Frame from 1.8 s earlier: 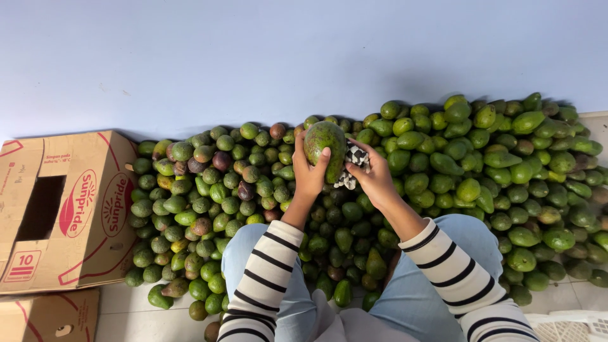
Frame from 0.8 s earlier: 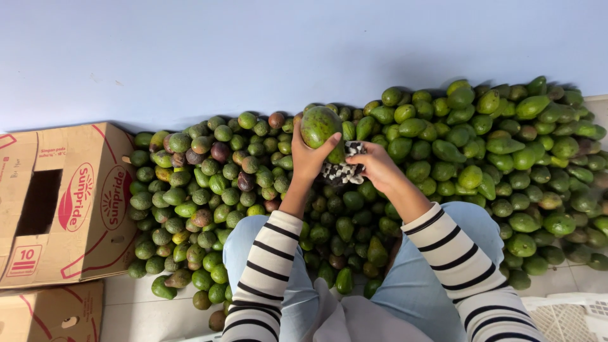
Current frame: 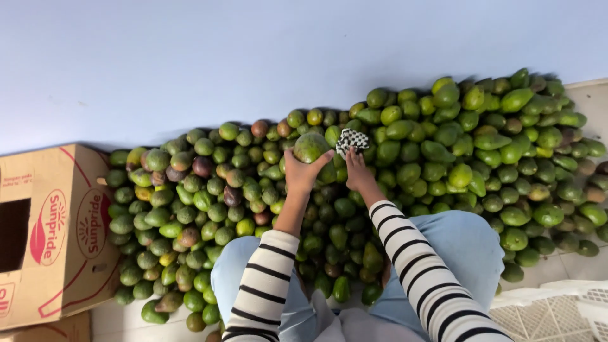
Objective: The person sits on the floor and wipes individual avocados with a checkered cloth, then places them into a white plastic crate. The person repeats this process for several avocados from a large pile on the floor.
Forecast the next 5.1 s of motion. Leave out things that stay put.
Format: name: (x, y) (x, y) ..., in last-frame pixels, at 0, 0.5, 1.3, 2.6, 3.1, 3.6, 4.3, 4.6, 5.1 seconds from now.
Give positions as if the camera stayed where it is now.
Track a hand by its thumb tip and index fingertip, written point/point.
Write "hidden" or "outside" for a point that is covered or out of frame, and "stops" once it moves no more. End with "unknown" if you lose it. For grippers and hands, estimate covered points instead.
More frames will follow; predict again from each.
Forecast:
large green avocado: (313, 151) (259, 173) outside outside hidden hidden hidden hidden hidden
black and white checkered cloth: (351, 142) (350, 147) (350, 155) (350, 155) (355, 147) (357, 147) (358, 140) (358, 111) (349, 158)
dark speckled green avocado: (295, 119) (295, 119) (295, 119) (295, 119) (295, 119) (299, 122) (310, 98) (310, 90) (321, 145)
left hand: (333, 149)/(299, 147) (265, 148)/(257, 149) outside (149, 309)/(123, 309) (309, 138)/(302, 129) (314, 134)/(303, 115) (321, 99)/(302, 89) (311, 85)/(296, 83) (315, 133)/(333, 138)
right hand: (356, 181)/(347, 153) (339, 183)/(342, 163) (307, 190)/(311, 178) (350, 172)/(351, 157) (363, 163)/(364, 149) (345, 158)/(364, 136) (356, 151)/(356, 136) (358, 123)/(358, 101) (352, 171)/(348, 158)

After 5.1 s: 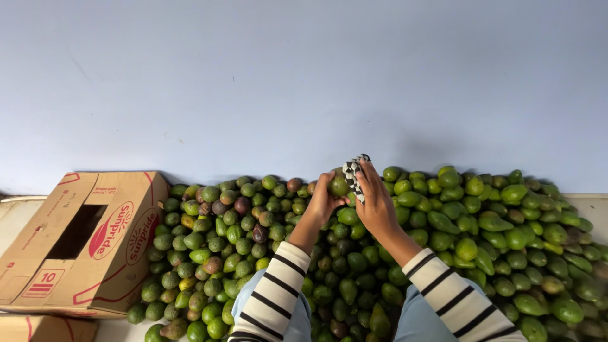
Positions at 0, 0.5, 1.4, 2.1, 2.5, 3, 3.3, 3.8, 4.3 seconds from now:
black and white checkered cloth: (355, 176) (347, 175) (360, 162) (344, 166) (352, 169) (353, 170) (359, 169) (359, 175) (361, 175)
dark speckled green avocado: (339, 182) (335, 191) (338, 173) (330, 169) (333, 172) (332, 172) (346, 180) (341, 175) (343, 175)
left hand: (336, 171)/(348, 179) (332, 175)/(337, 179) (335, 167)/(335, 164) (330, 169)/(327, 163) (323, 165)/(331, 164) (344, 175)/(326, 168) (335, 169)/(336, 166) (339, 173)/(338, 170) (344, 178)/(341, 172)
right hand: (357, 188)/(354, 171) (349, 194)/(336, 183) (367, 173)/(362, 153) (348, 177)/(344, 161) (358, 178)/(358, 158) (353, 181)/(357, 163) (361, 183)/(367, 164) stops

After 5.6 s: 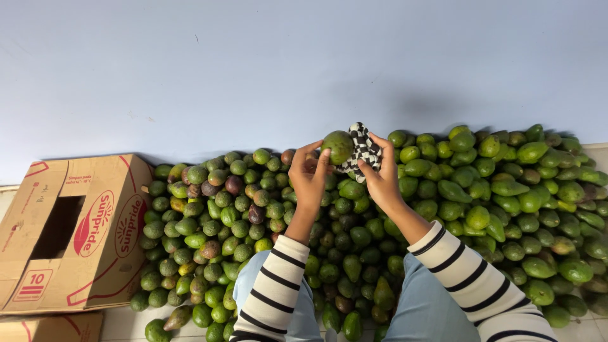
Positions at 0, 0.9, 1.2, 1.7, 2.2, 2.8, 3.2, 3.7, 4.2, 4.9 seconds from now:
dark speckled green avocado: (337, 147) (342, 164) (339, 152) (340, 157) (332, 149) stops
left hand: (324, 152)/(319, 142) (358, 175)/(342, 146) (337, 158)/(326, 135) (343, 164)/(332, 138) (336, 160)/(320, 144) (342, 161)/(331, 139) (338, 161)/(318, 138) (347, 162)/(320, 137) (337, 158)/(321, 139) (341, 161)/(322, 139)
right hand: (362, 159)/(371, 133) (363, 172)/(359, 144) (362, 159)/(368, 132) (359, 163)/(365, 137) stops

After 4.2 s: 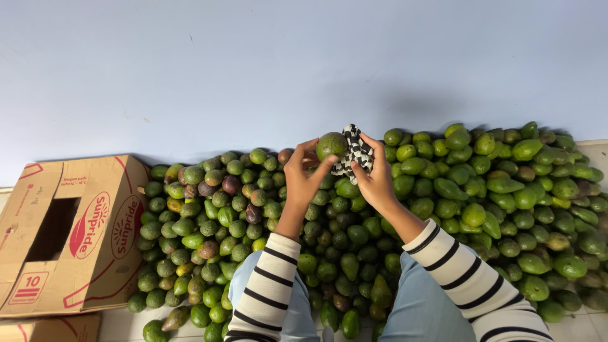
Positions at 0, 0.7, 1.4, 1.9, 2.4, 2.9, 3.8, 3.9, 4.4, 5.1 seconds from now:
black and white checkered cloth: (354, 151) (354, 154) (355, 156) (353, 171) (341, 154) (359, 148) (356, 149) (358, 146) (357, 145) (354, 168)
left hand: (333, 157)/(317, 139) (338, 161)/(319, 139) (347, 167)/(322, 139) (346, 162)/(325, 135) (334, 166)/(314, 141) (350, 174)/(326, 141) (326, 152)/(323, 140) (322, 149)/(324, 139) (334, 157)/(336, 142) (336, 152)/(330, 142)
right hand: (355, 161)/(362, 132) (353, 163)/(359, 136) (353, 164)/(359, 134) (351, 165)/(351, 147) (350, 164)/(339, 143) (359, 158)/(357, 125) (357, 159)/(358, 130) (359, 155)/(361, 127) (359, 156)/(362, 128) (351, 168)/(357, 145)

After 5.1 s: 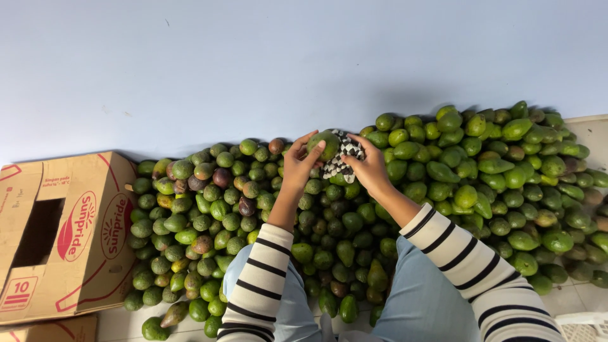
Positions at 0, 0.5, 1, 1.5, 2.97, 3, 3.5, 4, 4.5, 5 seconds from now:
black and white checkered cloth: (344, 157) (376, 125) (368, 166) (365, 167) (367, 174) (367, 173) (369, 169) (365, 164) (368, 167) (370, 170)
dark speckled green avocado: (323, 146) (327, 156) (332, 157) (304, 154) hidden hidden hidden hidden hidden hidden
bright green avocado: (398, 137) (398, 137) (398, 137) (398, 137) (398, 137) (398, 137) (398, 137) (392, 134) (388, 133) (348, 133)
left hand: (324, 141)/(318, 131) (322, 142)/(318, 151) (324, 143)/(329, 159) (311, 142)/(310, 152) (203, 331)/(184, 337) (199, 315)/(180, 318) (321, 141)/(318, 131) (409, 153)/(401, 141) (401, 141)/(390, 130) (345, 119)/(343, 125)
right hand: (341, 157)/(346, 133) (380, 135)/(377, 114) (381, 188)/(366, 171) (371, 181)/(362, 168) (357, 174)/(353, 158) (359, 174)/(355, 157) (394, 184)/(384, 170) (380, 193)/(375, 181) (379, 186)/(369, 174) (369, 194)/(339, 181)

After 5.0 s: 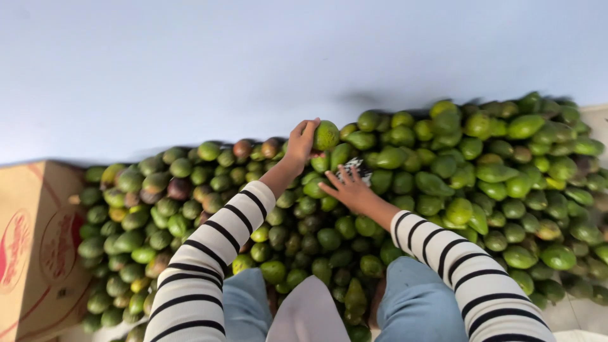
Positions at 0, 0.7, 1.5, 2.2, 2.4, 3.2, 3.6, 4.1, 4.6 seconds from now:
black and white checkered cloth: (354, 172) (322, 163) (278, 164) (288, 181) (270, 183) (269, 182) (281, 172) (287, 161) (286, 177)
bright green avocado: (325, 136) (267, 160) (273, 179) (270, 178) (262, 174) (262, 169) (274, 171) (277, 171) (270, 178)
left hand: (321, 118)/(322, 122) (254, 149)/(262, 147) (261, 169)/(266, 162) (261, 169)/(261, 165) (256, 167)/(259, 163) (266, 169)/(260, 162) (259, 169)/(278, 162) (264, 174)/(278, 161) (260, 179)/(272, 168)
right hand: (353, 199)/(319, 185) (331, 175)/(318, 160) (300, 183)/(261, 155) (292, 192)/(279, 168) (275, 211)/(246, 201) (277, 207)/(247, 197) (295, 190)/(270, 173) (306, 188)/(289, 156) (290, 192)/(288, 165)

